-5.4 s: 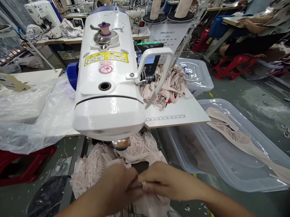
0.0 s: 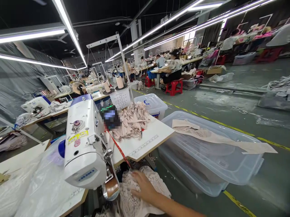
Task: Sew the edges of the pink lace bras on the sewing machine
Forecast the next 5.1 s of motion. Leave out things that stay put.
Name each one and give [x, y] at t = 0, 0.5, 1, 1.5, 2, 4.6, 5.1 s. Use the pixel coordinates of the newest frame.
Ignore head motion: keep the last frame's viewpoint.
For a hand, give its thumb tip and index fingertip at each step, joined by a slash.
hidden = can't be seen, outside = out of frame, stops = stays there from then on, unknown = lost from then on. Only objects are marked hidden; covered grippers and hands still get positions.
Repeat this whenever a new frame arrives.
pink lace bra: [143, 192] [143, 182] stops
pink lace bra: hidden hidden outside [113, 199] [115, 206] [119, 197] [119, 199]

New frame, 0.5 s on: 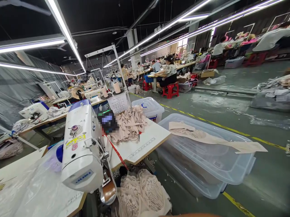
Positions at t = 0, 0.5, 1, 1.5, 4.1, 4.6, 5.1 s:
pink lace bra: hidden outside [110, 202] [112, 209] [117, 200] [117, 203] [126, 192]

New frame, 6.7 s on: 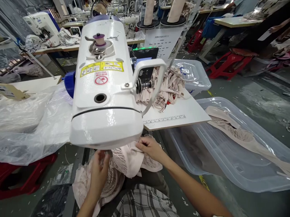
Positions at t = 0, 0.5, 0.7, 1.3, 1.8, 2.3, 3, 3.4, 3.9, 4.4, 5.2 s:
pink lace bra: [130, 159] [132, 158] [133, 159] [140, 156] [147, 153] [147, 153] [147, 153] [147, 153] [147, 153] [147, 153] hidden
pink lace bra: [106, 181] [106, 181] [106, 181] [106, 181] [76, 200] [134, 216] [126, 164] [128, 164] [128, 160] [137, 160] [129, 159]
right hand: [135, 143]/[143, 150] [138, 145]/[137, 149] [145, 147]/[149, 154] [154, 147]/[153, 139] [121, 190]/[119, 165] outside/[154, 212] [127, 143]/[133, 148] [128, 141]/[132, 144] [140, 172]/[140, 171] [153, 159]/[152, 166] [130, 147]/[139, 151]

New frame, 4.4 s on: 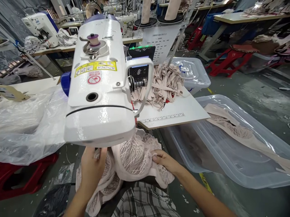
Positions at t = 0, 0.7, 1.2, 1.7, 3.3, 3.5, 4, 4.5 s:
pink lace bra: [135, 158] [127, 157] [127, 160] [128, 157] [122, 162] [121, 163] [125, 158] [128, 157]
left hand: [106, 147]/[105, 149] [117, 143]/[112, 146] [105, 145]/[101, 145] [102, 140]/[98, 148] [110, 140]/[107, 147] [110, 140]/[107, 145] [105, 156]/[101, 146] [115, 175]/[114, 166]
right hand: [152, 157]/[151, 164] [128, 145]/[138, 149] [126, 140]/[133, 141] [139, 143]/[127, 141] [123, 140]/[135, 146] [123, 140]/[138, 143] [129, 140]/[139, 145] [135, 141]/[142, 147]

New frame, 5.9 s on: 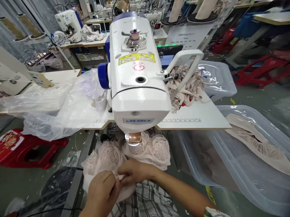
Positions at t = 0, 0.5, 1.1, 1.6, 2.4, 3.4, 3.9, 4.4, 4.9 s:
pink lace bra: [109, 169] [159, 185] [142, 158] [140, 151] [144, 150] [141, 145] [142, 146] [143, 147] [140, 146]
left hand: [114, 178]/[112, 187] [145, 164]/[142, 169] [135, 147]/[128, 153] [126, 133]/[120, 140] [121, 134]/[119, 140] [129, 133]/[125, 137] [119, 130]/[112, 137] [115, 129]/[114, 135] [117, 128]/[114, 135]
right hand: [118, 189]/[125, 179] outside/[195, 200] [142, 143]/[151, 150] [138, 131]/[145, 136] [157, 154]/[154, 158] [141, 136]/[146, 142] [140, 131]/[146, 135] [141, 131]/[141, 129] [150, 146]/[142, 139]

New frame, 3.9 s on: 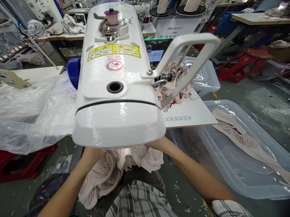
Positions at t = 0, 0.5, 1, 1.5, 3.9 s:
pink lace bra: [132, 157] [133, 156] [131, 153] [143, 160] [140, 150]
left hand: [107, 137]/[100, 146] [103, 136]/[103, 143] [105, 136]/[102, 143] [117, 167]/[118, 157] unknown
right hand: [130, 138]/[137, 141] [132, 136]/[133, 133] [143, 151]/[134, 142] [157, 155]/[151, 152] [179, 148]/[186, 156]

